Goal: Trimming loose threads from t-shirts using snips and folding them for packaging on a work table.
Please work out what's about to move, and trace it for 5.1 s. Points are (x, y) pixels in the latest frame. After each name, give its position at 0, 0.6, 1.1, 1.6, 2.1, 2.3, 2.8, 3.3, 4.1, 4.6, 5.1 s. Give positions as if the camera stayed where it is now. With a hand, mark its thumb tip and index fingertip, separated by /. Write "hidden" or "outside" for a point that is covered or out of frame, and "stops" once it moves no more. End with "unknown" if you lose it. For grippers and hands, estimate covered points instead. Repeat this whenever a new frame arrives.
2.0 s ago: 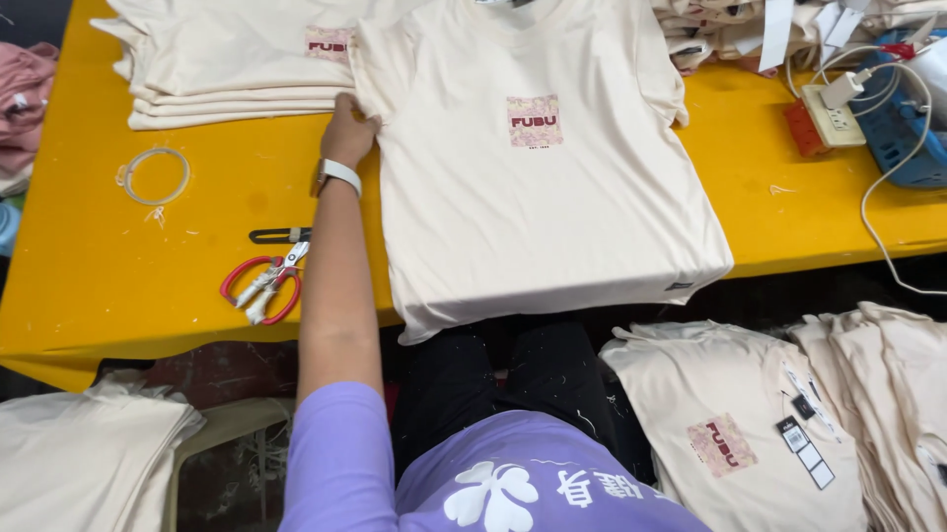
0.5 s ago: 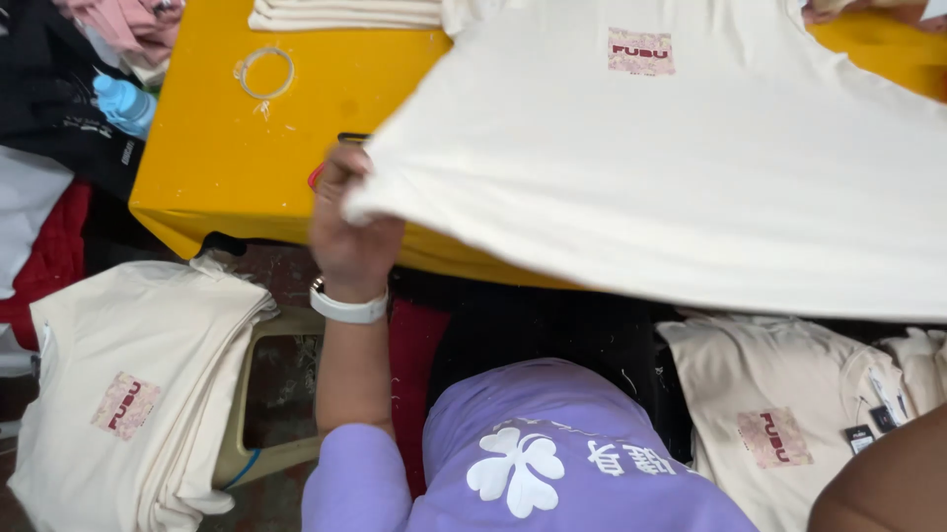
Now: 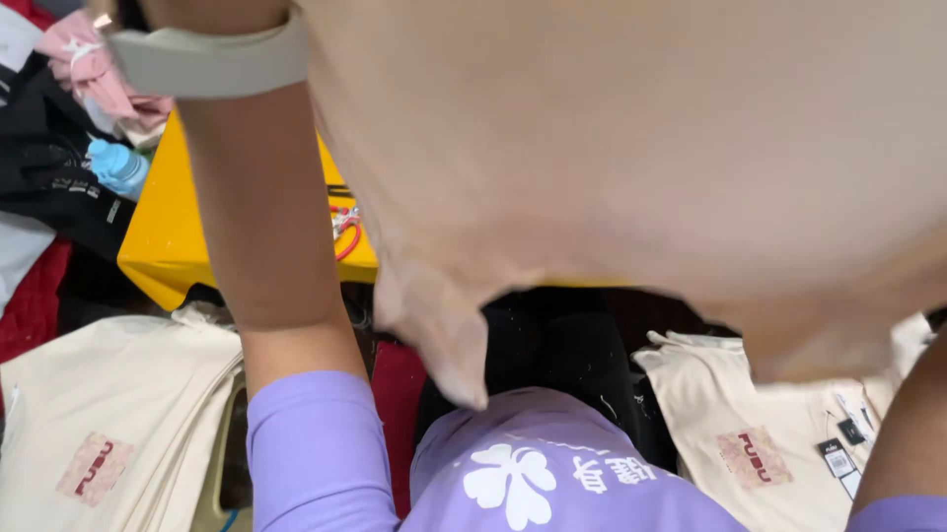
cream FUBU t-shirt: (621, 163) (584, 123) (565, 170) (566, 167) (583, 187) (574, 188) (561, 202) (567, 251) (627, 178) (450, 230) outside
left hand: (144, 19)/outside outside (428, 39)/(423, 19) (426, 275)/(391, 266) (345, 281)/(341, 286) (342, 284)/(339, 289) (325, 278)/(312, 273) (253, 336)/(249, 346) (386, 238)/(357, 237) (116, 74)/(82, 65) outside

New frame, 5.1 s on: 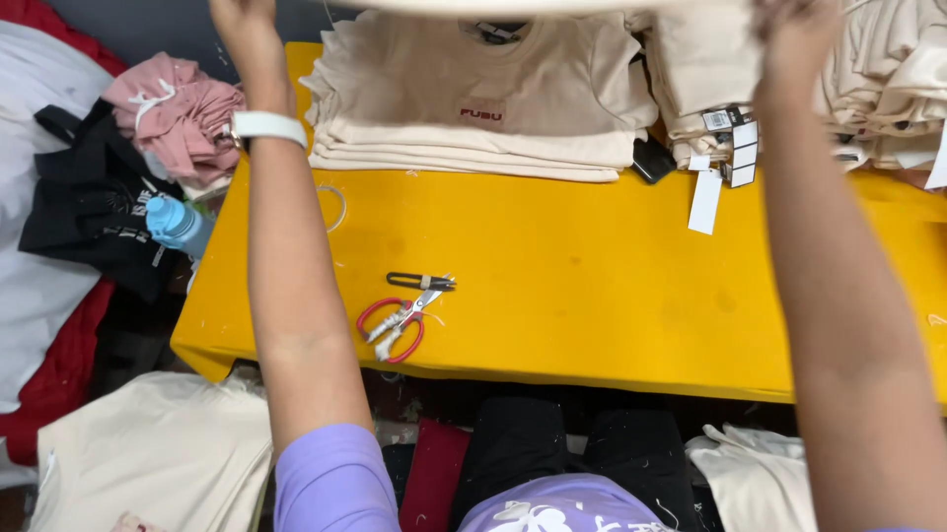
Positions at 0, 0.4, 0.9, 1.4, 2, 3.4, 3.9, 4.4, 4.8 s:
cream FUBU t-shirt: (511, 6) (468, 86) stops
black smartphone: (653, 161) (653, 161) (653, 161) (647, 145) (649, 148) (648, 149) (637, 143) stops
left hand: (283, 7)/outside (358, 142)/(334, 109) (614, 241)/(620, 223) (605, 170)/(620, 143) (609, 163)/(617, 132) (626, 152)/(630, 129) (625, 153)/(626, 122) (617, 158)/(621, 120) (616, 155)/(620, 117)
right hand: (761, 1)/(760, 21) (635, 166)/(671, 139) (632, 175)/(669, 148) (634, 178)/(671, 138) (640, 179)/(682, 136) (655, 160)/(664, 134) (653, 137)/(650, 125) (649, 138)/(637, 127) (647, 147)/(629, 133)

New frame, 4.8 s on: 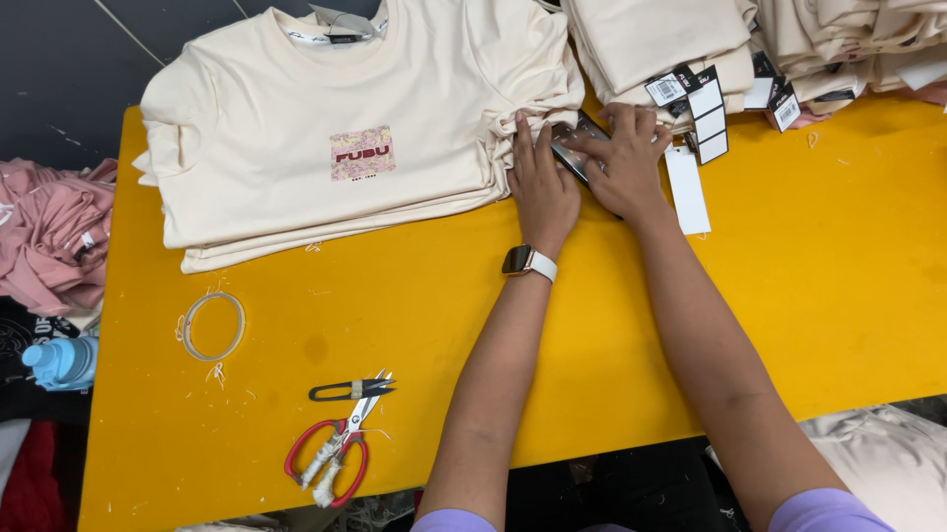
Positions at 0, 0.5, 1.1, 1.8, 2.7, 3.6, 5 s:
black smartphone: (580, 148) (584, 149) (584, 151) (603, 167) stops
left hand: (557, 173)/(549, 125) (559, 174)/(549, 124) (563, 176)/(552, 119) (617, 201)/(619, 174) (629, 211)/(616, 165) (645, 211)/(631, 165) (646, 213)/(632, 182)
right hand: (591, 157)/(566, 142) (603, 167)/(578, 152) (606, 165)/(584, 148) (692, 168)/(673, 145) (694, 194)/(681, 173) (697, 196)/(689, 170) (701, 193)/(698, 164)

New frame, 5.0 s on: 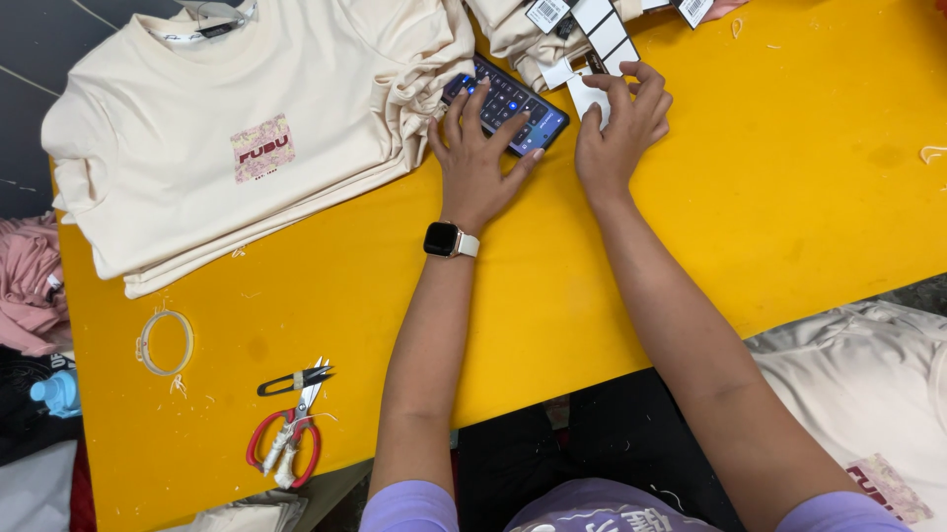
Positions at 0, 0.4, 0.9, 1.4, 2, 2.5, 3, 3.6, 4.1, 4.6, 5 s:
cream FUBU t-shirt: (873, 429) (873, 429) (873, 429) (873, 429) (911, 515) (899, 507) outside outside outside outside (483, 470)
left hand: (542, 151)/(528, 120) (540, 153)/(531, 125) (501, 125)/(473, 103) (515, 125)/(478, 89) (561, 203)/(517, 139) (725, 489)/(747, 449) (689, 515)/(733, 514) outside outside outside outside
right hand: (595, 117)/(584, 86) (595, 116)/(583, 86) (596, 116)/(584, 88) (598, 113)/(592, 83) (745, 457)/(768, 434) (765, 446)/(770, 445) outside (795, 480)/(807, 391) (923, 385)/(849, 362) (565, 456)/(533, 453) outside

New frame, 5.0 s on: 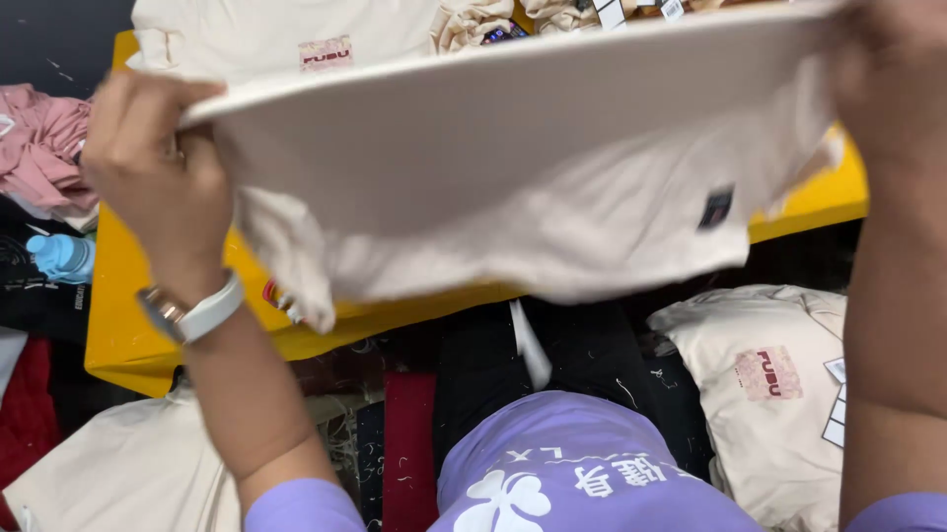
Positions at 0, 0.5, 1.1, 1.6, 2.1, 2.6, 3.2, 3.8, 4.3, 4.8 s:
cream FUBU t-shirt: (518, 177) (540, 233) (533, 211) (524, 210) (533, 197) (537, 195) (519, 201) (513, 192) (530, 182) (540, 163)
left hand: (176, 140)/(211, 106) (360, 355)/(356, 340) (406, 111)/(406, 110) (436, 127)/(429, 141) (429, 128)/(425, 139) (436, 131)/(434, 135) (437, 125)/(433, 124) (401, 124)/(412, 130) (385, 127)/(377, 143) (433, 139)/(435, 134)
right hand: (837, 52)/(827, 41) (762, 289)/(755, 284) (437, 139)/(443, 116) (454, 135)/(455, 127) (478, 106)/(479, 105) (455, 126)/(456, 118) (466, 156)/(453, 120) (461, 159)/(460, 117) (435, 167)/(455, 146) (442, 152)/(445, 110)

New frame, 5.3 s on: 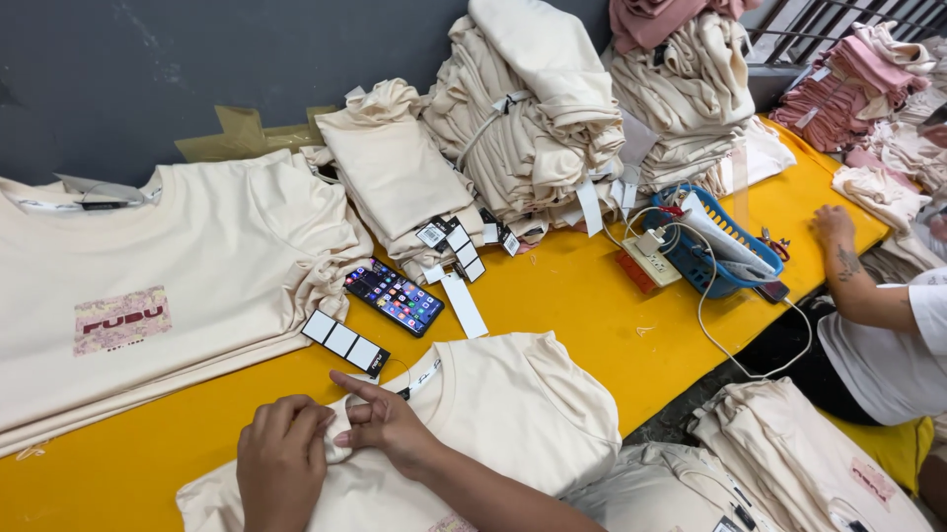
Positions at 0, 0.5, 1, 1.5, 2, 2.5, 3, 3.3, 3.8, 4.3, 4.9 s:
cream FUBU t-shirt: (444, 451) (437, 436) (439, 430) (419, 502) (439, 487) (423, 451) (429, 487) (426, 479) (435, 482) stops
left hand: (318, 427)/(325, 415) (316, 419)/(318, 417) (322, 422)/(324, 413) (297, 411)/(298, 414) (300, 404)/(300, 409) (325, 417)/(323, 412) (316, 419)/(313, 422) (288, 409)/(292, 415) (257, 407)/(281, 428) (219, 415)/(267, 430) (233, 410)/(243, 424)
right hand: (340, 440)/(333, 376) (333, 439)/(328, 375) (334, 440)/(332, 377) (334, 447)/(334, 386) (334, 442)/(330, 375) (335, 435)/(332, 371) (335, 445)/(331, 378) (338, 428)/(340, 391) (361, 426)/(356, 368) (363, 428)/(362, 366) (345, 432)/(333, 370)

